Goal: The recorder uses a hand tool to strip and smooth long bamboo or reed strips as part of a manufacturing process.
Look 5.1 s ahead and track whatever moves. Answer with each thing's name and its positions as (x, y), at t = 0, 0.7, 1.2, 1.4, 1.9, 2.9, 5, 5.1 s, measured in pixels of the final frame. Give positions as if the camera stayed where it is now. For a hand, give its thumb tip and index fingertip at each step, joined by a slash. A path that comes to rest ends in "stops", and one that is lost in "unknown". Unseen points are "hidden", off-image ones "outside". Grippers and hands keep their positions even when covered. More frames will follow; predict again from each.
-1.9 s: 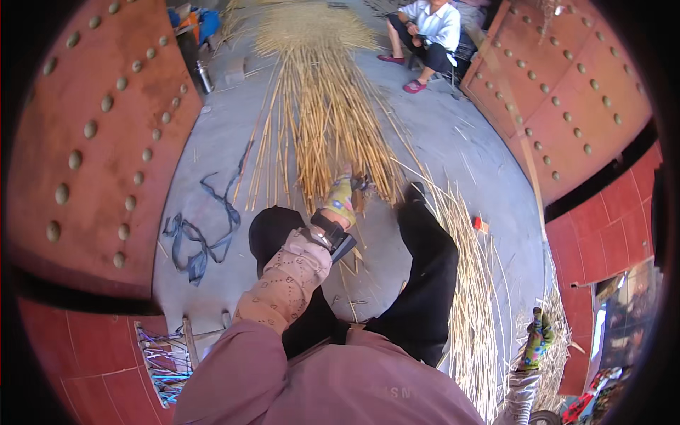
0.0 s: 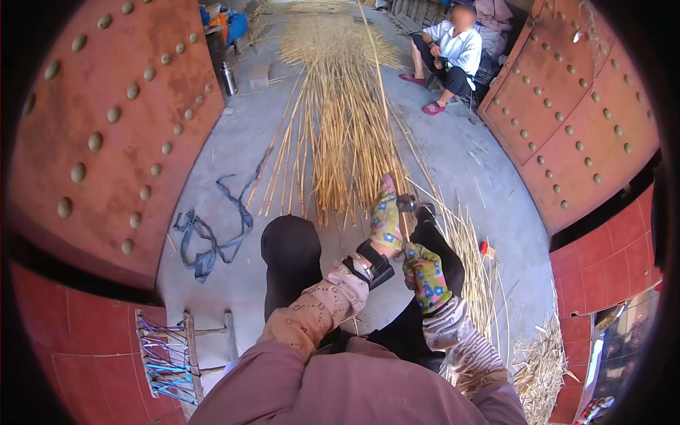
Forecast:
wooden hand stripping tool with metal blade: (404, 204) (386, 199) (391, 220) (360, 201) (395, 223) (310, 182) (375, 263) (375, 283)
long reed stalk: (385, 106) (360, 147) (396, 242) (379, 246) (404, 260) hidden hidden hidden
long reed stalk: hidden hidden hidden hidden hidden hidden (407, 85) (413, 106)
left hand: (382, 175)/(402, 193) (362, 175)/(383, 186) (370, 197)/(388, 207) (349, 184)/(368, 194) (377, 201)/(393, 213) (294, 167)/(310, 169) (366, 231)/(380, 249) (364, 251)/(384, 262)
right hand: (411, 252)/(404, 262) (418, 275)/(408, 273) (418, 292)/(405, 288) (418, 302)/(408, 306) (415, 298)/(407, 297) (384, 240)/(389, 244) (398, 198)/(385, 202) (413, 140)/(402, 141)

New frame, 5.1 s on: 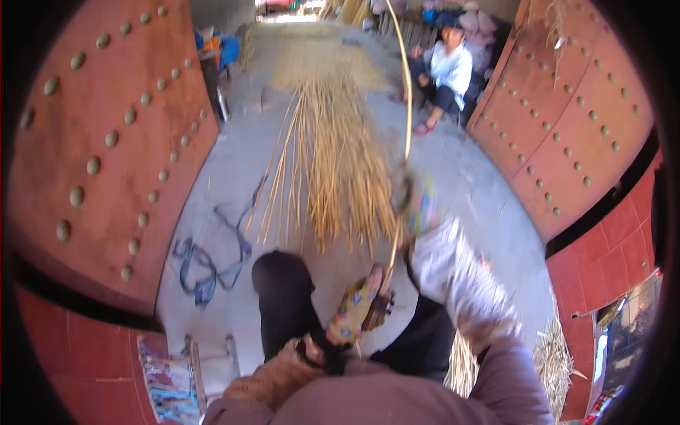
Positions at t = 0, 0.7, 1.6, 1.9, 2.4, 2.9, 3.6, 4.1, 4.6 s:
wooden hand stripping tool with metal blade: (379, 305) (361, 307) (384, 203) (394, 195) (397, 219) (379, 217) (384, 240) (382, 239) (367, 196)
long reed stalk: (409, 133) (394, 202) (372, 154) (373, 149) (381, 192) (370, 208) (377, 236) (393, 260) (397, 255)
left hand: (368, 275)/(387, 285) (355, 266)/(371, 291) (364, 179)/(382, 196) (372, 175)/(391, 187) (382, 201)/(396, 208) (363, 203)/(381, 212) (366, 224)/(383, 229) (365, 224)/(379, 233) (350, 180)/(365, 188)
right hand: (410, 166)/(400, 167) (417, 134)/(399, 137) (409, 242)/(405, 241) (427, 299)/(418, 306) (427, 276)/(417, 275) (454, 336)/(443, 339) (435, 314)/(422, 320) (449, 355)/(441, 358) (453, 356)/(447, 358)

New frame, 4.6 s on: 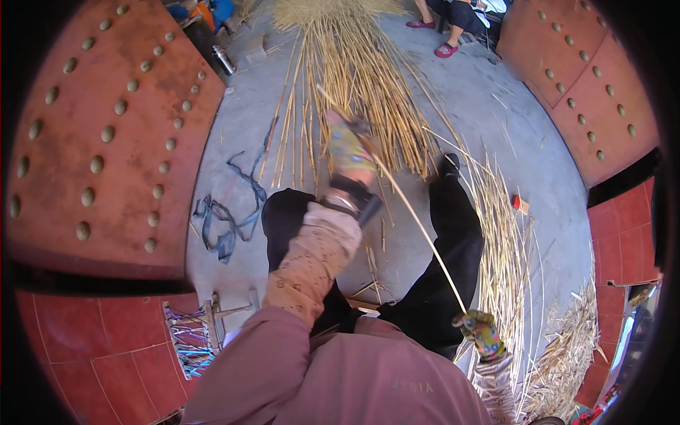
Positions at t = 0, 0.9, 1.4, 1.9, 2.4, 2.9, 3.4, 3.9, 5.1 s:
wooden hand stripping tool with metal blade: (359, 130) (270, 160) (260, 169) (329, 173) (395, 223) (436, 213) (489, 233) (387, 220) (361, 272)
long reed stalk: hidden hidden hidden (368, 155) (390, 130) (424, 184) (434, 68) (428, 116) (343, 134)
left hand: (335, 114)/(355, 120) (249, 146)/(276, 154) (235, 156)/(267, 160) (313, 151)/(334, 168) (372, 193)/(392, 213) (424, 184)/(439, 207) (481, 186)/(495, 198) (382, 187)/(401, 208) (343, 239)/(359, 261)
right hand: (470, 318)/(464, 320) (345, 194)/(343, 188) (391, 176)/(393, 176) (379, 176)/(373, 173) (394, 157)/(384, 157) (480, 351)/(478, 350) (475, 367)/(473, 366) (490, 253)/(475, 250) (354, 119)/(339, 132)

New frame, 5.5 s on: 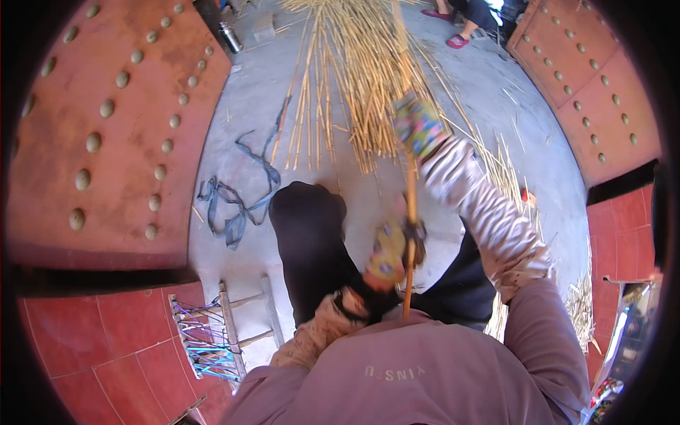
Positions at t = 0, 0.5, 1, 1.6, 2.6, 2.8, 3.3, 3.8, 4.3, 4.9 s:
wooden hand stripping tool with metal blade: (413, 234) (414, 145) (434, 127) (422, 124) (454, 180) (442, 156) (477, 195) (486, 201) (490, 181) (436, 112)
long reed stalk: (409, 117) (387, 94) (424, 114) (415, 113) (448, 165) (448, 166) (478, 191) (489, 213) (488, 216) (456, 168)
left hand: (389, 199)/(405, 219) (391, 123)/(412, 142) (425, 117)/(441, 122) (415, 115)/(423, 115) (438, 158)/(456, 175) (424, 135)/(440, 150) (461, 172)/(475, 189) (473, 176)/(485, 197) (480, 156)/(489, 175) (441, 111)/(453, 123)
right hand: (408, 95)/(396, 106) (457, 171)/(446, 178) (494, 305)/(490, 310) (482, 264)/(476, 275) (495, 291)/(484, 302) (485, 264)/(478, 270) (501, 243)/(487, 254) (505, 311)/(494, 317) (483, 346)/(478, 346) (491, 317)/(484, 318)

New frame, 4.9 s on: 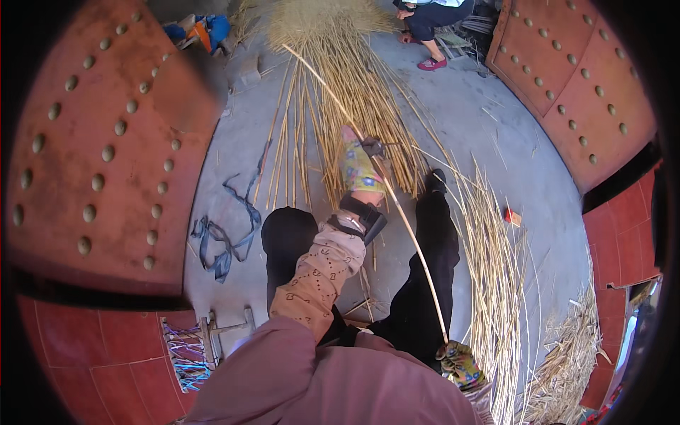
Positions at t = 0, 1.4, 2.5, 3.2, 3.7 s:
wooden hand stripping tool with metal blade: (372, 148) (274, 179) (327, 218) (426, 219) (371, 279)
long reed stalk: hidden hidden (327, 182) (394, 131) (434, 120)
left hand: (377, 145)/(390, 156) (255, 162)/(275, 171) (313, 195)/(328, 207) (402, 180)/(428, 187) (366, 244)/(380, 271)
right hand: (451, 347)/(444, 348) (353, 179)/(348, 181) (366, 254)/(361, 265) (467, 316)/(468, 309) (446, 124)/(421, 135)

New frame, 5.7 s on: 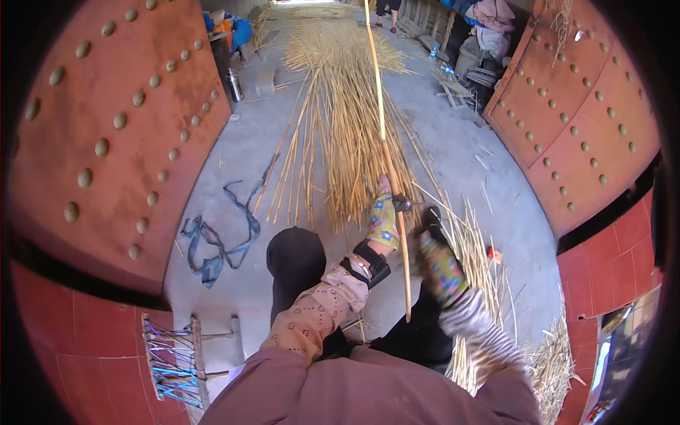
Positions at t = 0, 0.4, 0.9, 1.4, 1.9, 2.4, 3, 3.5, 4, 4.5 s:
wooden hand stripping tool with metal blade: (401, 203) (376, 188) (407, 208) (394, 212) (378, 197) (392, 203) (427, 209) (458, 227) (328, 164) (313, 187)
long reed stalk: (384, 138) (366, 172) (386, 171) (385, 196) (383, 215) (397, 226) (436, 260) (456, 245) hidden hidden
left hand: (382, 177)/(398, 197) (362, 173)/(373, 187) (383, 192)/(403, 203) (370, 194)/(389, 207) (359, 182)/(375, 192) (378, 186)/(390, 198) (415, 190)/(427, 205) (445, 203)/(450, 223) (314, 144)/(327, 155) (296, 166)/(315, 183)
right hand: (427, 235)/(425, 226) (435, 330)/(428, 340) (425, 259)/(417, 270) (443, 334)/(436, 336) (443, 371)/(434, 379) (437, 366)/(428, 368) (446, 363)/(439, 368) (456, 325)/(449, 328) (493, 337)/(498, 328) unknown

